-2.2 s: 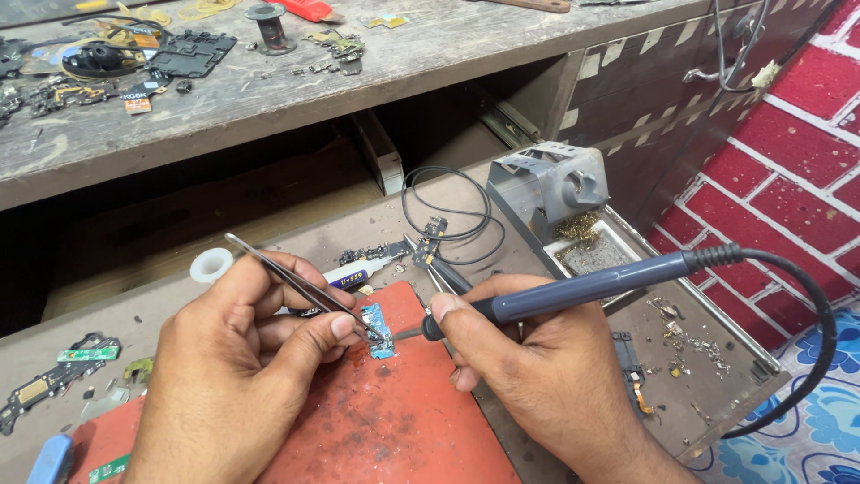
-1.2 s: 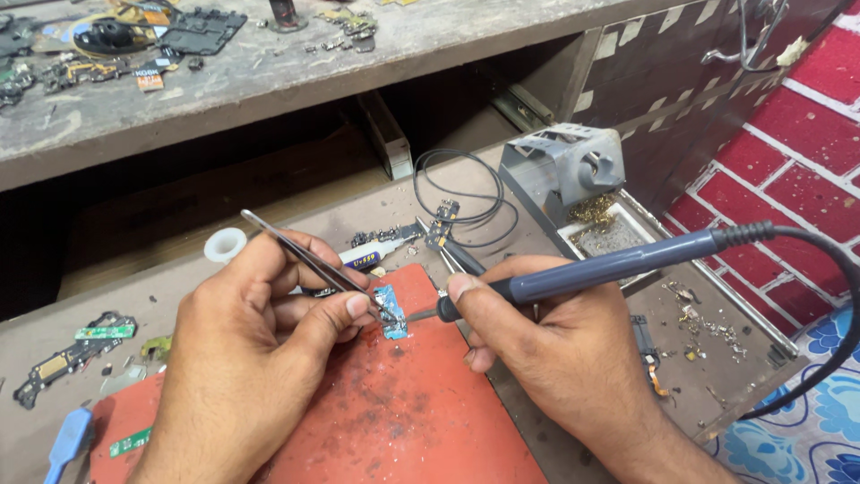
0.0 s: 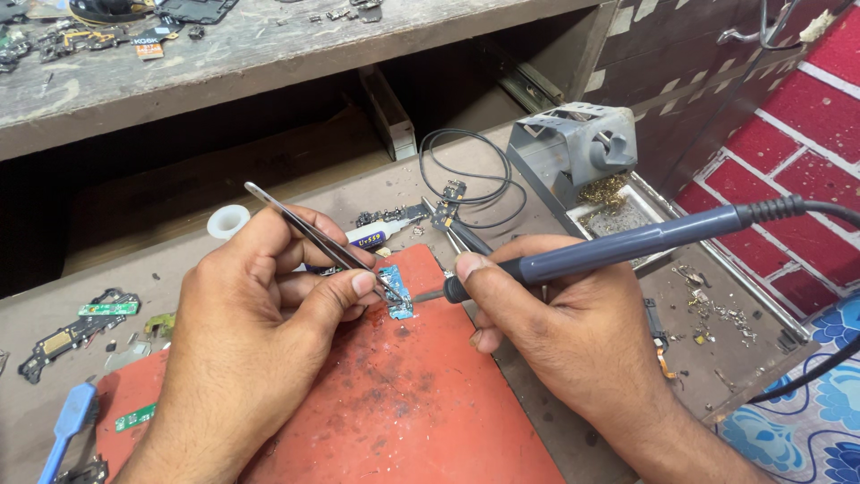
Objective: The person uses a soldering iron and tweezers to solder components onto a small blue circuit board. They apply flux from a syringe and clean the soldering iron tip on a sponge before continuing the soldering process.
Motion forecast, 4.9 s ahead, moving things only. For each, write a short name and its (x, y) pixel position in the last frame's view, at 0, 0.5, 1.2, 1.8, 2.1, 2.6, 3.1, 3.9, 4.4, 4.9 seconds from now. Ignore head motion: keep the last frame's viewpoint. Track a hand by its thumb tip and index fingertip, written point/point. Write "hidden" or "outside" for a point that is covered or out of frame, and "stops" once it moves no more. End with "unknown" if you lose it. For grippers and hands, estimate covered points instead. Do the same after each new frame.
blue-grey soldering iron: (599, 253) (600, 252) (599, 249) (616, 252) (633, 253) (641, 251) (642, 254) (655, 264) stops
black metal tweezers: (321, 242) (321, 240) (319, 239) (303, 220) (315, 219) (365, 276) (377, 291) (359, 283) (366, 288) (359, 284)
small blue circuit board: (395, 293) (395, 293) (395, 293) (395, 293) (395, 293) (393, 283) (392, 267) (400, 288) stops
left hand: (347, 278)/(341, 253) (345, 278)/(340, 252) (345, 275)/(341, 252) (345, 258)/(332, 226) (317, 258)/(335, 241) (389, 305)/(380, 260) (392, 302)/(384, 267) (362, 294)/(362, 293) (378, 306)/(371, 282) (371, 304)/(372, 273)
right hand: (474, 269)/(469, 295) (474, 270)/(470, 296) (473, 269)/(469, 293) (484, 255)/(478, 272) (494, 241)/(485, 258) (502, 234)/(491, 251) (503, 233)/(495, 249) (514, 233)/(502, 245) stops

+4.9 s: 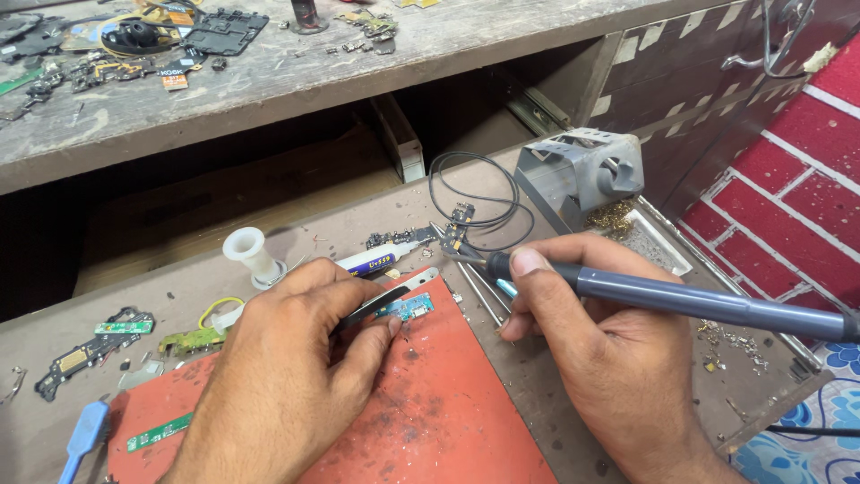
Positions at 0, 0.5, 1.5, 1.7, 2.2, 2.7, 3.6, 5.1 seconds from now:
blue-grey soldering iron: (661, 296) (658, 298) (656, 307) (656, 306) (655, 307) (656, 307) (654, 310) (581, 324)
black metal tweezers: (370, 308) (374, 310) (368, 301) (373, 313) (383, 321) (360, 309) (385, 319) (329, 256)
left hand: (382, 328)/(383, 296) (390, 334)/(382, 303) (371, 324)/(397, 270) (368, 330)/(393, 280) (370, 349)/(393, 288) (375, 312)/(379, 279) (399, 328)/(381, 307) (355, 280)/(344, 269)
right hand: (523, 262)/(511, 269) (523, 267)/(512, 271) (519, 272)/(506, 267) (520, 271)/(507, 266) (520, 271)/(507, 267) (519, 270)/(506, 268) (519, 271)/(506, 270) (445, 337)/(439, 319)

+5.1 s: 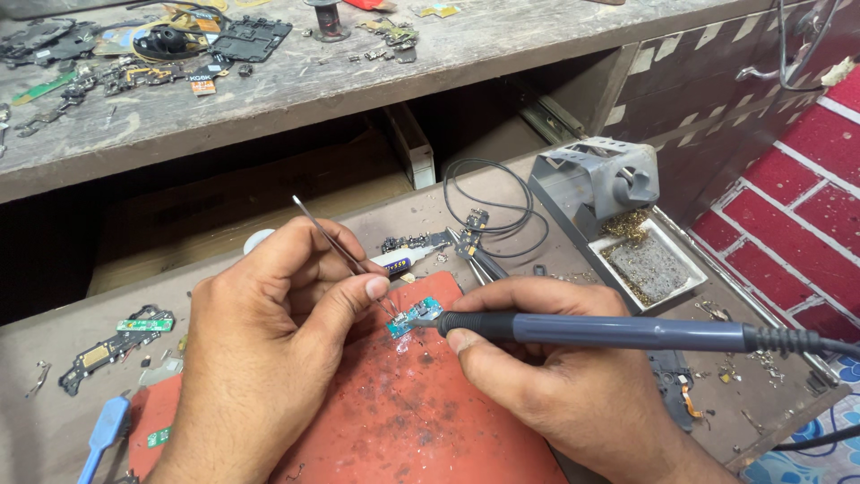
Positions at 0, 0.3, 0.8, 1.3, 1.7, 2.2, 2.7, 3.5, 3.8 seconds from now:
blue-grey soldering iron: (598, 331) (596, 336) (586, 336) (585, 336) (588, 335) (585, 331) (587, 333) (587, 333) (579, 336)

